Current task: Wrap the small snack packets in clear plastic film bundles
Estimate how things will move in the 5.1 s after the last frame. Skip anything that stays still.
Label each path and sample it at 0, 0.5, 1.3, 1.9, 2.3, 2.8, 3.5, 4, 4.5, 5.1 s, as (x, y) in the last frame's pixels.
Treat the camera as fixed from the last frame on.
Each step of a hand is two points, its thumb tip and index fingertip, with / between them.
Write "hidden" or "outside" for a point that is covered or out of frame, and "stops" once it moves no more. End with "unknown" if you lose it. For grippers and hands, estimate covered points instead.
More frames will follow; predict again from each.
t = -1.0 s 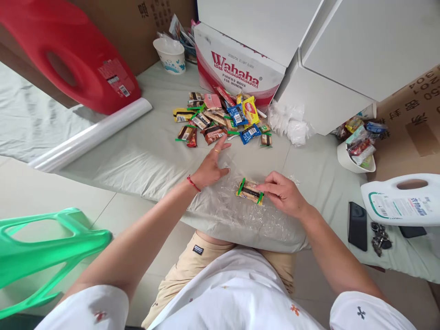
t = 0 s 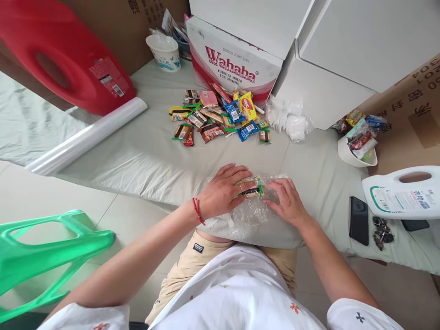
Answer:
clear plastic film sheet: (251, 202) (258, 199) (263, 197) (260, 193) (254, 190) (247, 187) (242, 182) (244, 182) (249, 184) (246, 182)
left hand: (247, 195)/(257, 185) (255, 198)/(258, 185) (255, 193)/(257, 189) (249, 192)/(258, 187) (254, 198)/(259, 190) (239, 189)/(238, 193) (219, 160)/(219, 166) (235, 167)/(228, 167) (228, 169)/(225, 173) (241, 171)/(238, 178)
right hand: (266, 197)/(266, 186) (276, 181)/(267, 181) (270, 219)/(264, 214) (275, 195)/(268, 194) (257, 170)/(254, 174) (256, 170)/(254, 174) (254, 171)/(253, 175) (255, 172)/(253, 176) (267, 169)/(262, 171) (243, 182)/(241, 178)

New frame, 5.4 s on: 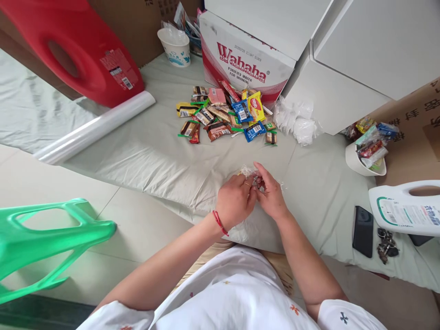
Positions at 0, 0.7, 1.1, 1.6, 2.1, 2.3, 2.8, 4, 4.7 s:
yellow and green snack packet: (256, 182) (245, 185) (251, 185) (253, 187) (254, 187) (250, 182) (241, 183) (242, 187) (251, 184)
clear plastic film sheet: (255, 180) (245, 186) (262, 186) (261, 187) (264, 184) (255, 181) (244, 179) (242, 188) (253, 183)
left hand: (254, 186)/(255, 181) (231, 186)/(241, 181) (253, 193)/(261, 183) (252, 193)/(259, 182) (253, 193)/(260, 183) (253, 193)/(260, 183) (242, 194)/(239, 169) (239, 157)/(241, 169) (251, 174)/(254, 177)
right hand: (252, 185)/(250, 167) (256, 181)/(251, 181) (278, 178)/(275, 175) (271, 181)/(272, 182) (275, 178)/(275, 185) (258, 177)/(257, 184) (233, 185)/(239, 170) (246, 188)/(239, 169) (257, 188)/(252, 172)

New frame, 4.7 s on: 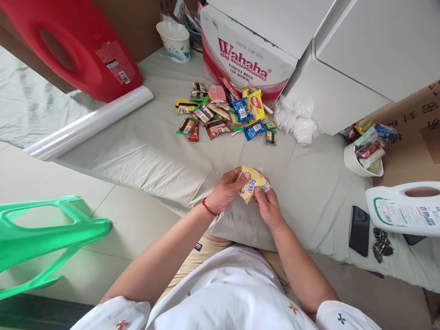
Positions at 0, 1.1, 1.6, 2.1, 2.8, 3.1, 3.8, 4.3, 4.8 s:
yellow and green snack packet: (251, 183) (370, 161) (378, 160) (372, 147) (369, 128) (372, 124) (346, 152) (333, 170) (353, 160)
clear plastic film sheet: (253, 182) (370, 160) (379, 159) (372, 146) (370, 127) (373, 123) (347, 151) (333, 169) (353, 160)
left hand: (251, 173)/(254, 176) (215, 187)/(220, 182) (217, 188)/(222, 183) (217, 187)/(222, 182) (218, 187)/(227, 178) (219, 186)/(228, 177) (218, 186)/(219, 182) stops
right hand: (257, 187)/(252, 171) (377, 164)/(373, 165) (376, 169)/(371, 171) (378, 149)/(372, 152) (374, 132)/(366, 137) (378, 129)/(364, 135) (339, 151)/(355, 147) (329, 175)/(337, 165) unknown

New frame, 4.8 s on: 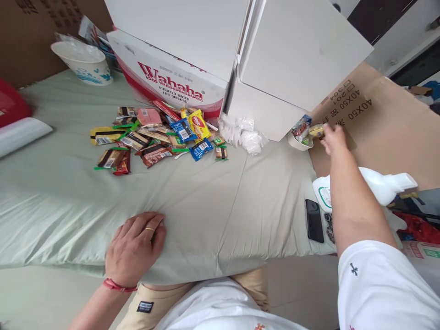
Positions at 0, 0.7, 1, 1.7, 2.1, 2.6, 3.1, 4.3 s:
yellow and green snack packet: (297, 161) (315, 144) stops
clear plastic film sheet: (296, 161) (316, 143) stops
clear plastic film sheet: hidden hidden hidden (233, 129) (201, 178) (204, 192) (199, 202) (202, 216)
left hand: (161, 223)/(164, 217) (157, 226)/(164, 224) (145, 222)/(153, 223) (152, 220)/(157, 227) (189, 199)/(186, 192) (189, 194)/(190, 199) (186, 206)/(187, 211) (182, 213)/(188, 211)

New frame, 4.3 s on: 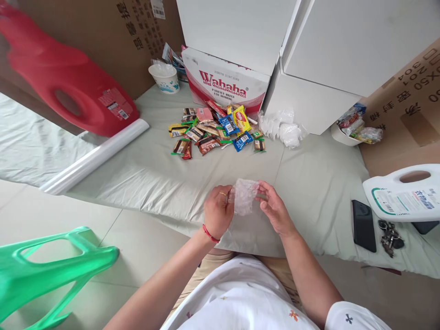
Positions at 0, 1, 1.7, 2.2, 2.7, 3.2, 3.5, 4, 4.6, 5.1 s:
clear plastic film sheet: (245, 196) (236, 200) (244, 196) (256, 193) (260, 196) (267, 216) (263, 214) (255, 225) (248, 219) (254, 190)
left hand: (229, 190)/(233, 191) (223, 187)/(222, 207) (214, 180)/(206, 182) (227, 174)/(221, 181) (214, 189)/(211, 200) (242, 201)/(229, 187) (235, 198)/(234, 203) (243, 200)/(243, 200) (243, 187)/(245, 197) (229, 170)/(224, 179)
right hand: (259, 199)/(256, 185) (250, 201)/(250, 201) (280, 183)/(283, 186) (236, 205)/(231, 205) (247, 200)/(246, 204) (237, 219)/(232, 220) (235, 221)/(230, 221) (262, 182)/(254, 188) (246, 190)/(246, 188) (284, 174)/(286, 174)

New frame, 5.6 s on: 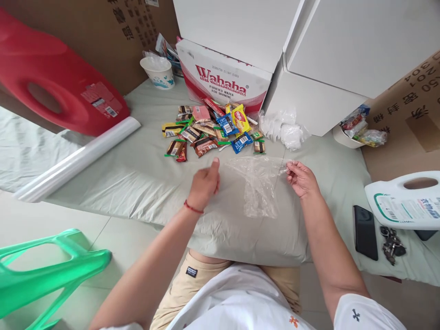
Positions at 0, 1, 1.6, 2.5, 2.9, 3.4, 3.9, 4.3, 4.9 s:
clear plastic film sheet: (258, 183) (269, 172) (274, 172) (255, 166) (252, 172) (258, 180) (258, 179) (255, 169) (253, 172)
left hand: (221, 159)/(219, 179) (265, 167)/(258, 178) (263, 166)/(254, 167) (238, 161)/(232, 161) (236, 163)/(231, 162) (231, 158)/(224, 158) (231, 165)/(226, 165) (233, 164)/(226, 165) (217, 157)/(210, 158)
right hand: (287, 164)/(290, 164) (287, 160)/(288, 164) (298, 159)/(300, 162) (289, 172)/(289, 178) (262, 172)/(264, 170) (292, 185)/(293, 188) (302, 186)/(302, 184) (259, 190)/(246, 173) (240, 203)/(234, 193)

